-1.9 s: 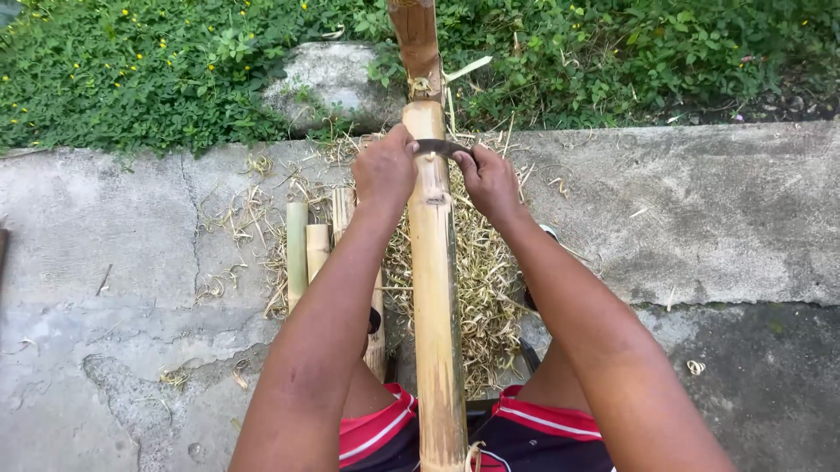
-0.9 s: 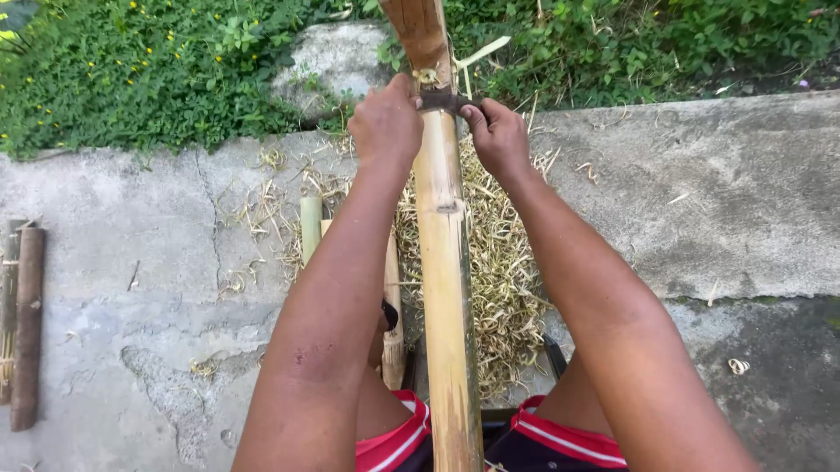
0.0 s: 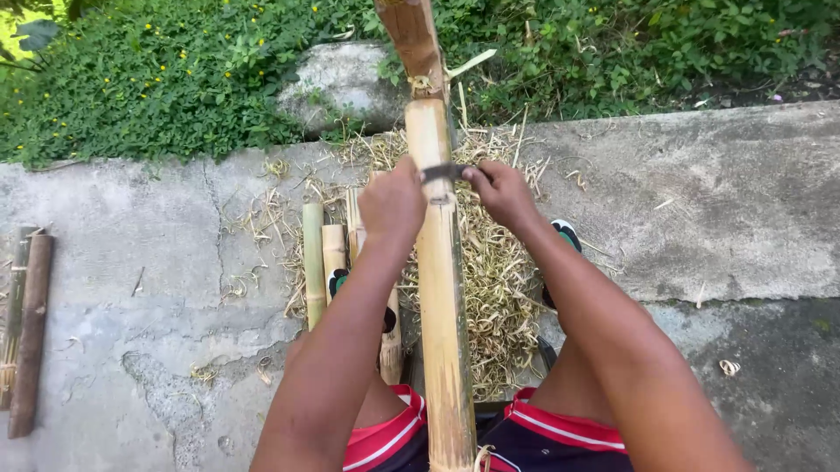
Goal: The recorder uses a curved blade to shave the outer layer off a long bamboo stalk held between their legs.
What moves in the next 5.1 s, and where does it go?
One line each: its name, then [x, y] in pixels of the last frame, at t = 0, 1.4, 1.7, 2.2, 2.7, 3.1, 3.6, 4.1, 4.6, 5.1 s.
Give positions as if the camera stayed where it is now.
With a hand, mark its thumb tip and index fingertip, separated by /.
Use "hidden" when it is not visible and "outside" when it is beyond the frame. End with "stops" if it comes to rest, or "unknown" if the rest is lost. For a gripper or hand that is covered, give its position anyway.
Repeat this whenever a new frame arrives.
curved sickle blade: [453, 172] [450, 174] [454, 113] [452, 88] [455, 130] [457, 143] [491, 132] [527, 160] [480, 165] [434, 170]
long bamboo stalk: [444, 302] [444, 302] [444, 302] [444, 302] [444, 302] [444, 302] [430, 253] [440, 271] [437, 286] [418, 285]
left hand: [420, 175]/[410, 184] [413, 173]/[407, 174] [422, 107]/[410, 111] [421, 82]/[413, 82] [427, 119]/[416, 121] [426, 135]/[417, 135] [437, 212]/[375, 184] [450, 265]/[448, 252] [449, 285]/[450, 269] [379, 181]/[364, 163]
right hand: [464, 177]/[475, 195] [462, 173]/[471, 194] [466, 118]/[469, 136] [465, 93]/[471, 114] [467, 134]/[471, 153] [467, 146]/[464, 162] [500, 140]/[484, 163] [538, 180]/[525, 203] [499, 179]/[502, 206] [451, 176]/[471, 191]

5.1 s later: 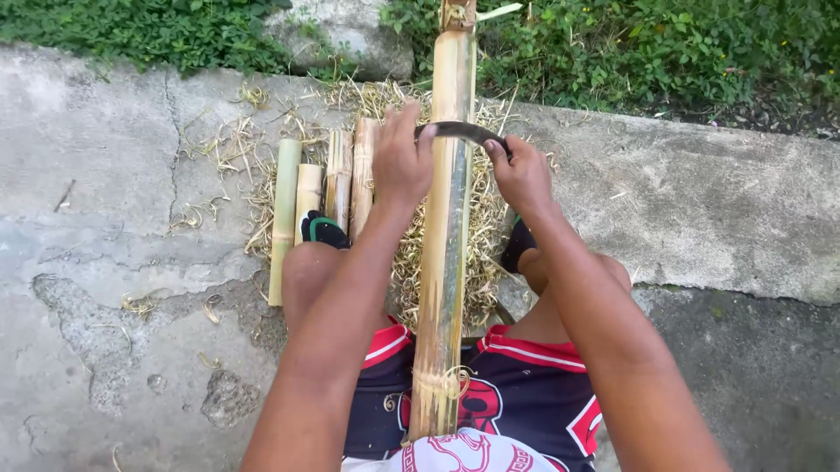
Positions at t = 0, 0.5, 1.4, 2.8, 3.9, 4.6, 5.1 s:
curved sickle blade: [478, 134] [477, 151] [456, 364] [455, 331] [478, 129] [475, 249] [459, 350]
left hand: [429, 131]/[416, 110] [435, 138]/[430, 152] [416, 377]/[410, 380] [408, 331]/[397, 333] [443, 123]/[433, 123] [430, 246]/[419, 252] [417, 359]/[412, 360]
right hand: [488, 145]/[499, 164] [490, 160]/[496, 175] [474, 355]/[485, 356] [471, 336]/[490, 340] [492, 140]/[500, 155] [485, 254]/[501, 267] [480, 352]/[494, 355]

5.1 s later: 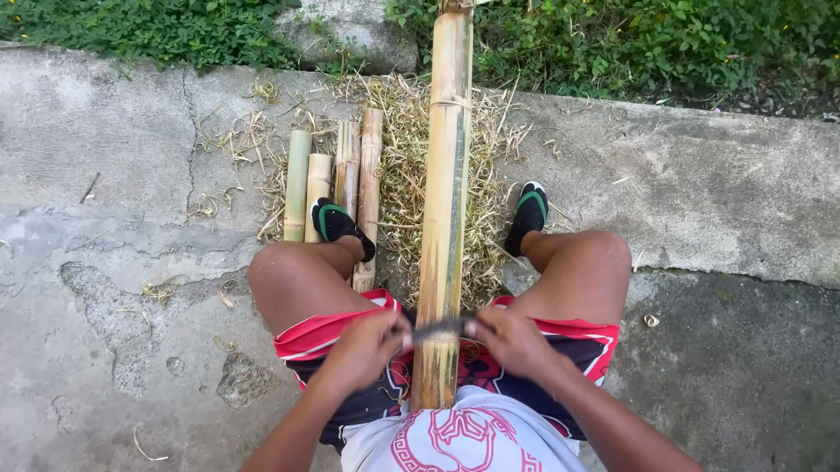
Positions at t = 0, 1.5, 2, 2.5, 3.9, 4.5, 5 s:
curved sickle blade: [449, 325] [452, 338] [471, 156] [471, 121] [469, 135] [467, 208] [468, 175]
left hand: [408, 334]/[403, 336] [407, 340]/[403, 343] [439, 149]/[440, 153] [446, 109]/[442, 103] [447, 124]/[435, 124] [438, 195]/[427, 200] [431, 178]/[423, 186]
right hand: [469, 326]/[483, 331] [469, 334]/[484, 340] [479, 170]/[478, 184] [476, 137]/[474, 153] [478, 147]/[478, 165] [475, 213]/[480, 223] [478, 195]/[485, 211]

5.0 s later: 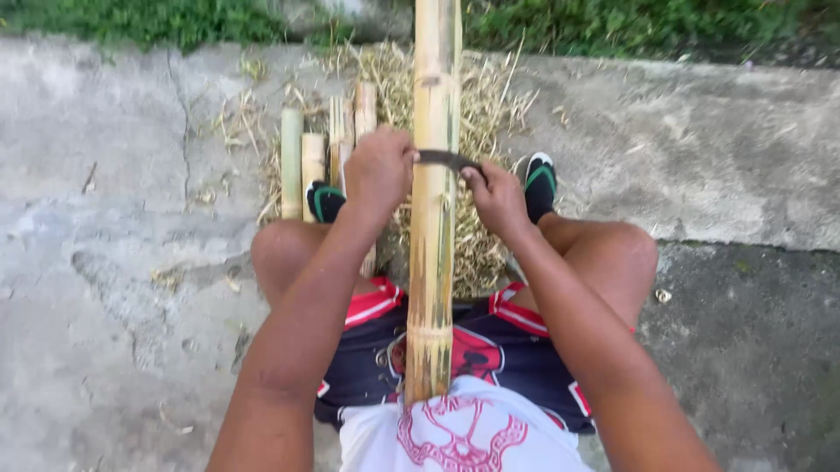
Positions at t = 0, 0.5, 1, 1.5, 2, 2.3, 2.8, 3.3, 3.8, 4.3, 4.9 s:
curved sickle blade: [451, 160] [432, 362] [438, 117] [439, 180] [445, 268] [452, 135] [464, 105] [463, 244] [470, 154] [470, 143] [471, 262]
left hand: [410, 167]/[402, 176] [393, 367]/[390, 367] [402, 115]/[398, 114] [399, 176]/[393, 183] [412, 276]/[403, 276] [435, 125]/[413, 129] [451, 88]/[431, 90] [450, 232]/[433, 237] [456, 140]/[440, 132] [459, 128]/[445, 121] [456, 255]/[439, 254]
right hand: [465, 180]/[473, 196] [455, 344]/[469, 340] [457, 127]/[460, 140] [453, 183]/[470, 198] [460, 270]/[472, 279] [459, 147]/[461, 163] [467, 118]/[466, 133] [474, 251]/[477, 262] [474, 161]/[473, 176] [475, 154]/[471, 169] [478, 269]/[482, 277]

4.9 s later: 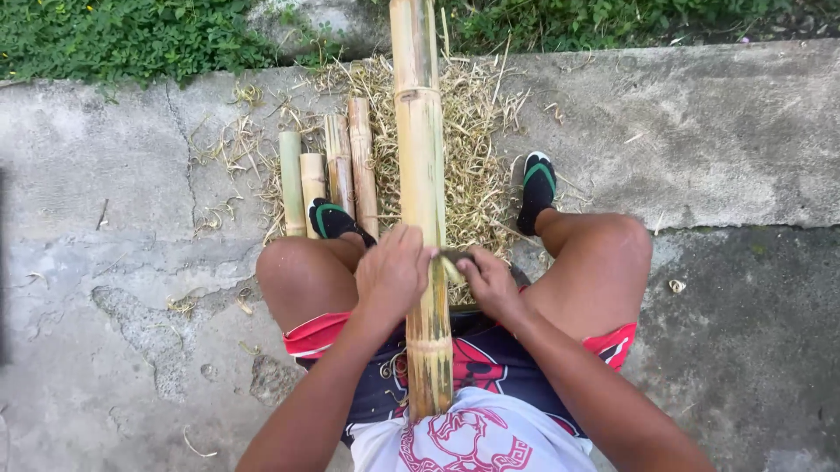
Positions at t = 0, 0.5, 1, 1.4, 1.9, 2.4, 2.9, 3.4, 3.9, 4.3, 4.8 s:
curved sickle blade: [451, 256] [491, 247] [491, 177] [455, 192] [422, 93] [417, 140] [424, 266] [413, 138] [425, 299] [424, 126] [423, 139]
long bamboo stalk: [423, 207] [423, 207] [426, 208] [404, 216] stops
left hand: [433, 250]/[416, 250] [394, 283]/[367, 264] [433, 270]/[424, 249] [414, 247]/[380, 212] [393, 79]/[385, 88] [386, 131]/[380, 135] [391, 268]/[379, 275] [382, 138]/[371, 144] [393, 298]/[382, 307] [399, 126]/[385, 135] [393, 138]/[380, 144]
right hand: [461, 263]/[466, 271] [491, 274]/[486, 284] [514, 205]/[499, 224] [467, 199]/[471, 219] [435, 102]/[448, 121] [436, 150]/[450, 165] [442, 269]/[461, 277] [426, 143]/[449, 155] [442, 296]/[464, 304] [444, 134]/[455, 153] [442, 148]/[458, 162]

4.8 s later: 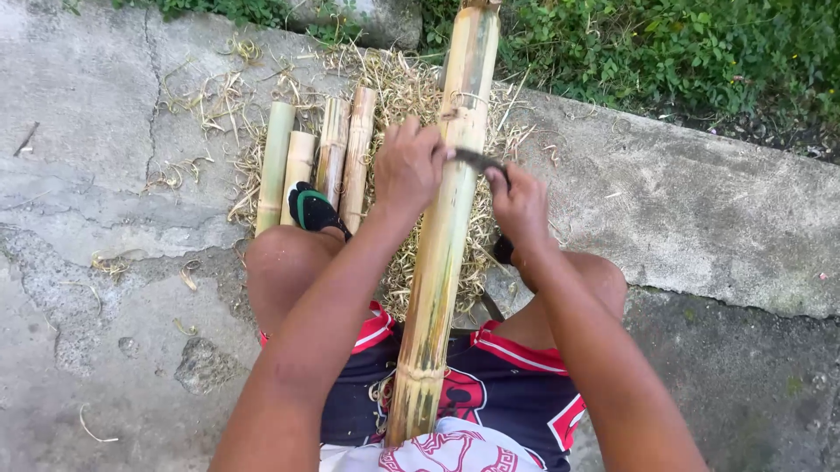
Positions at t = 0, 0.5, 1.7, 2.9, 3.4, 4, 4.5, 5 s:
curved sickle blade: [475, 159] [485, 121] [478, 163] [475, 112] [469, 211] [480, 32] [479, 66] [477, 143]
left hand: [450, 151]/[434, 153] [463, 112]/[447, 106] [445, 155]/[434, 155] [441, 106]/[431, 111] [434, 212]/[427, 213] [451, 29]/[439, 32] [450, 58]/[431, 67] [445, 122]/[428, 129]
right hand: [488, 171]/[497, 187] [494, 133]/[502, 149] [491, 163]/[501, 180] [488, 121]/[508, 137] [480, 221]/[490, 235] [498, 44]/[509, 69] [493, 76]/[503, 101] [491, 147]/[497, 169]

